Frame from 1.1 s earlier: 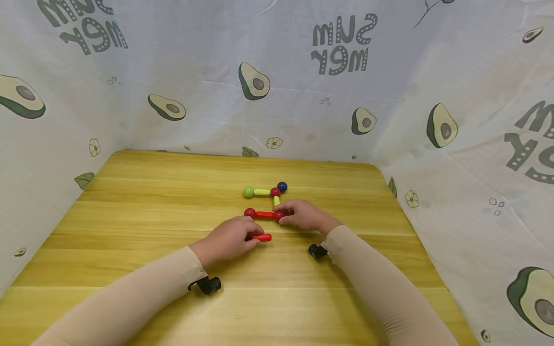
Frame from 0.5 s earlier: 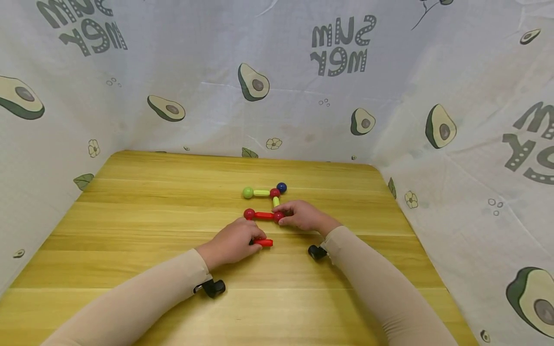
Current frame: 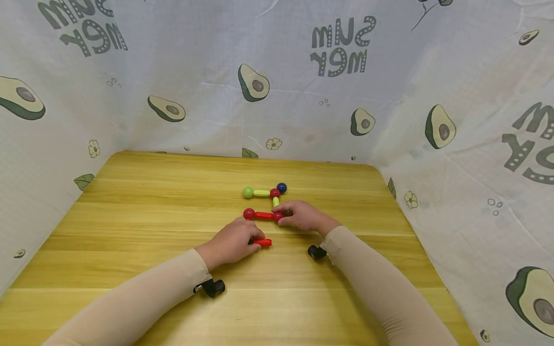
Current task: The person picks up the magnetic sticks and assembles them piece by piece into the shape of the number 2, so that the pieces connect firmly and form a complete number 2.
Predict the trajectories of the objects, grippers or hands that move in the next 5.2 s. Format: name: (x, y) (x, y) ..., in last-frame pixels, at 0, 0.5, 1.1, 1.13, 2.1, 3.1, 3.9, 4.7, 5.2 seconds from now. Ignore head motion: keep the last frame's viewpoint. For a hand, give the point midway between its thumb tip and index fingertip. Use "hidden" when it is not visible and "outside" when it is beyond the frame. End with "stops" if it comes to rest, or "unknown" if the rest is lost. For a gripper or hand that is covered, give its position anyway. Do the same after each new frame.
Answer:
blue magnetic ball: (281, 187) (281, 187) (281, 187) (281, 187) (282, 187) (296, 205) (290, 220) (277, 227) (277, 227)
red magnetic stick: (262, 242) (262, 242) (263, 243) (263, 242) (262, 242) (263, 241) (261, 229) stops
left hand: (272, 247) (272, 246) (272, 246) (272, 246) (272, 246) (273, 244) (271, 234) stops
right hand: (284, 219) (288, 210) (292, 188) (292, 187) (291, 188) (304, 208) (298, 224) (285, 230) unknown

